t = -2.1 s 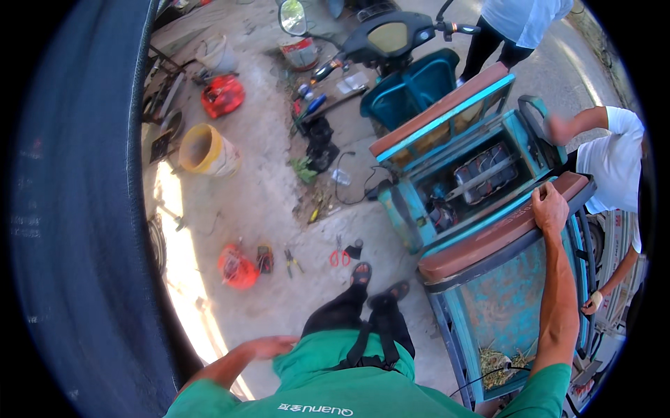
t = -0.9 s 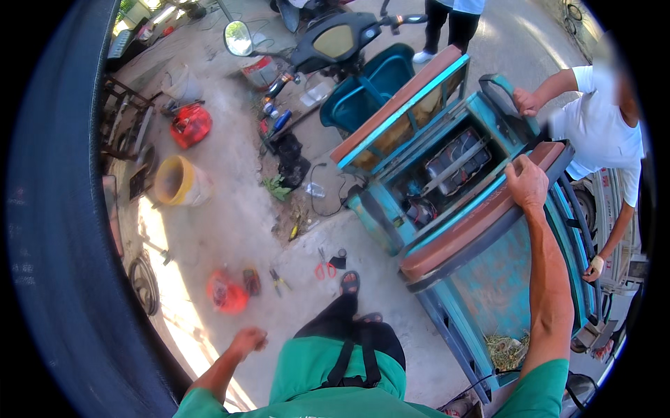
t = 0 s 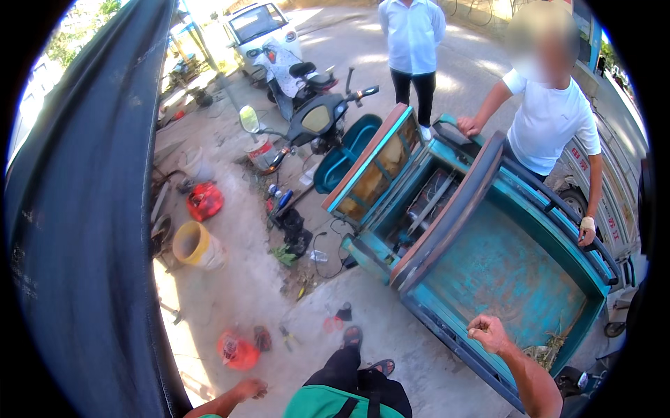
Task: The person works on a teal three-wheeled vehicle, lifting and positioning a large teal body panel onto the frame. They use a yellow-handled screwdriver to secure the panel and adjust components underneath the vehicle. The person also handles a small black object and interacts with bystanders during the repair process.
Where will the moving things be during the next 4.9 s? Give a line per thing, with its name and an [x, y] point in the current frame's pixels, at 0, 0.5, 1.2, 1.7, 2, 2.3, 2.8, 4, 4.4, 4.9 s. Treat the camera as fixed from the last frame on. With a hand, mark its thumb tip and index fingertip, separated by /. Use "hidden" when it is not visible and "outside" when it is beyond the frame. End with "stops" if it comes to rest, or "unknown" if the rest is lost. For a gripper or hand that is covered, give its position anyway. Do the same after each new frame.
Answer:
left hand: [266, 386]/[266, 388] [280, 346]/[280, 348] [348, 312]/[347, 312] [369, 311]/[370, 310] [374, 317]/[376, 317] [370, 316]/[372, 316] [353, 324]/[355, 323] [395, 317]/[398, 314] [391, 308]/[393, 305] [379, 311]/[379, 307]
right hand: [471, 332]/[471, 331] [436, 411]/[437, 410] [395, 344]/[396, 342] [397, 330]/[399, 330] [407, 331]/[410, 329] [421, 317]/[428, 307] [435, 300]/[440, 297] [425, 348]/[427, 345] [427, 346]/[429, 343] [424, 340]/[425, 337]

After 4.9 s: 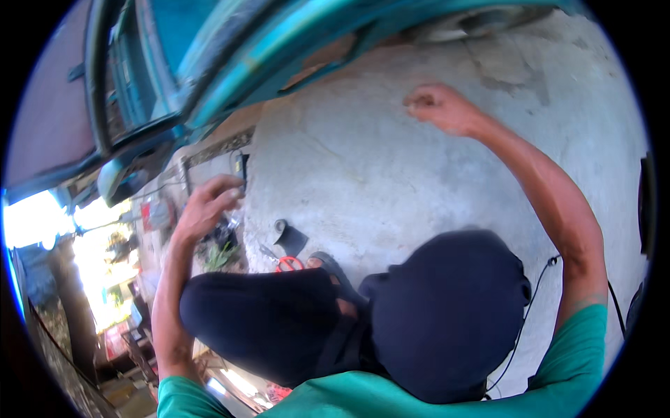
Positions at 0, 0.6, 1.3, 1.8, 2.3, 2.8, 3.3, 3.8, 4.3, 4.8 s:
black tape roll with black flap: [288, 236] [288, 236] [288, 236] [288, 236] [288, 236] [288, 236] [288, 236] [290, 229] [284, 238] [263, 302]
left hand: [233, 195]/[239, 186] [280, 278]/[282, 276] [306, 290]/[306, 288] [307, 294]/[308, 291] [296, 312]/[299, 310] [288, 275]/[285, 270] [297, 249]/[285, 239] [298, 238]/[290, 226] [286, 244]/[278, 239] [262, 309]/[260, 310]
right hand: [412, 111]/[409, 107] [354, 111]/[353, 104] [324, 148]/[330, 140] [351, 135]/[358, 132] [345, 135]/[351, 132] [355, 131]/[360, 129] [351, 134]/[358, 132] [350, 136]/[358, 133] [343, 142]/[353, 135] [352, 139]/[361, 133]

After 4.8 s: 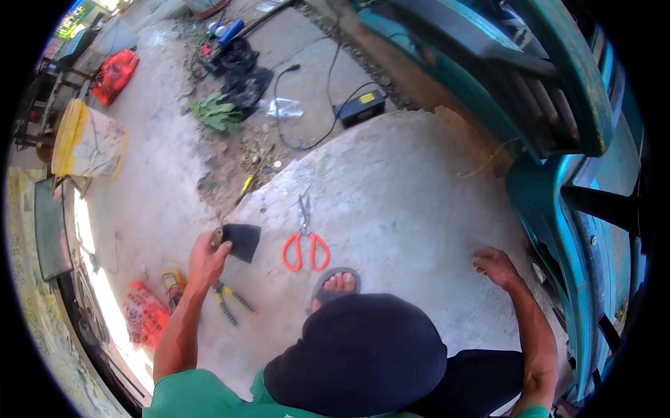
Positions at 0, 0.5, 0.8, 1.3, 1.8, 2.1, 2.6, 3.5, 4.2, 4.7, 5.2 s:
black tape roll with black flap: [238, 240] [219, 264] [219, 264] [219, 264] hidden hidden hidden hidden hidden hidden hidden
left hand: [229, 248]/[221, 242] [286, 299]/[287, 291] [307, 314]/[306, 308] [303, 279]/[295, 278] [439, 235]/[429, 240] [485, 213]/[474, 215] [501, 219]/[499, 222] [529, 175]/[526, 169] [524, 170]/[522, 167] [527, 163]/[524, 159] [523, 158]/[522, 152]
right hand: [479, 261]/[476, 257] [488, 263]/[484, 259] [490, 268]/[486, 265] [484, 270]/[482, 263] [464, 251]/[457, 244] [489, 224]/[478, 217] [508, 234]/[502, 227] [501, 259]/[494, 257] [500, 261]/[493, 257] [510, 261]/[503, 256] [558, 271]/[553, 260]

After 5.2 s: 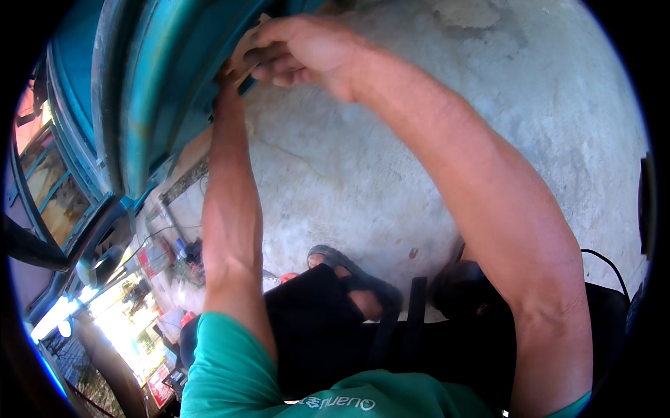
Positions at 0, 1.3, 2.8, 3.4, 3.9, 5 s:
left hand: [213, 62]/[215, 57] [203, 69]/[210, 59] [204, 64]/[212, 48] [205, 59]/[213, 44] [210, 54]/[220, 38] [239, 80]/[240, 69]
right hand: [255, 38]/[249, 50] [239, 48]/[234, 57] [233, 44]/[230, 57] [237, 49]/[234, 58] [235, 49]/[234, 56] [280, 67]/[281, 77]

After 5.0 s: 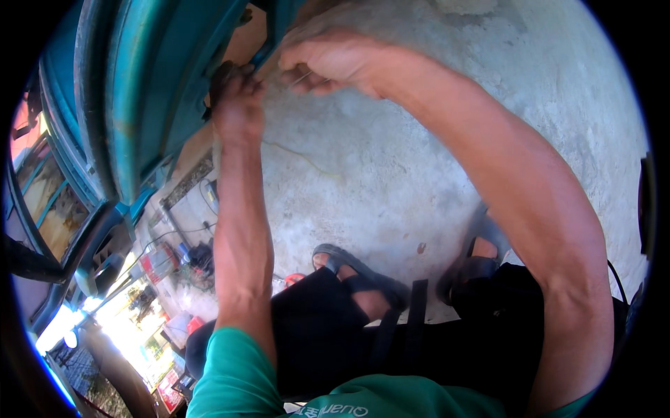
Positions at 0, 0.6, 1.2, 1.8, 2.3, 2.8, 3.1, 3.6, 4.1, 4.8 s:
left hand: [236, 75]/[236, 63] [260, 114]/[261, 96] [67, 261]/[69, 229] [64, 240]/[70, 243] [67, 231]/[69, 226] [87, 216]/[75, 214] [91, 209]/[81, 203] [112, 200]/[97, 183] [270, 200]/[269, 191] [305, 305]/[307, 306]
right hand: [278, 56]/[279, 68] [271, 65]/[264, 76] [291, 31]/[284, 39] [286, 44]/[281, 46] [307, 38]/[299, 38] [253, 138]/[261, 143] [235, 163]/[250, 155] [252, 167]/[256, 167] [273, 200]/[280, 194] [307, 162]/[312, 159]

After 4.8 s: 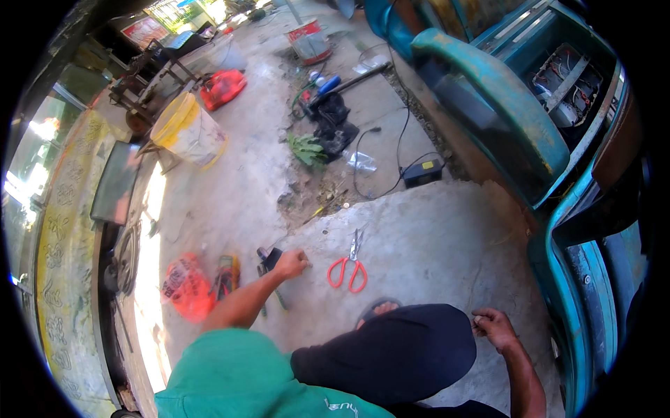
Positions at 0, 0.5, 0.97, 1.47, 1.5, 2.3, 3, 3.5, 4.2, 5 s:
yellow-handled screwdriver: [319, 210] [319, 210] [319, 210] [320, 210] [321, 210] [369, 233] [433, 264] [475, 316] [484, 311] [497, 299]
left hand: [307, 263]/[305, 263] [301, 260]/[297, 257] [299, 224]/[297, 224] [315, 219]/[312, 217] [316, 220]/[312, 217] [322, 202]/[314, 203] [424, 257]/[430, 255] [467, 316]/[472, 304] [482, 312]/[479, 301] [494, 292]/[482, 284]
right hand: [479, 318]/[474, 313] [482, 314]/[477, 311] [489, 312]/[484, 308] [491, 327]/[487, 325] [491, 327]/[486, 325] [490, 312]/[486, 310] [472, 288]/[463, 286] [483, 299]/[476, 301] [495, 295]/[490, 295] [510, 286]/[506, 285]

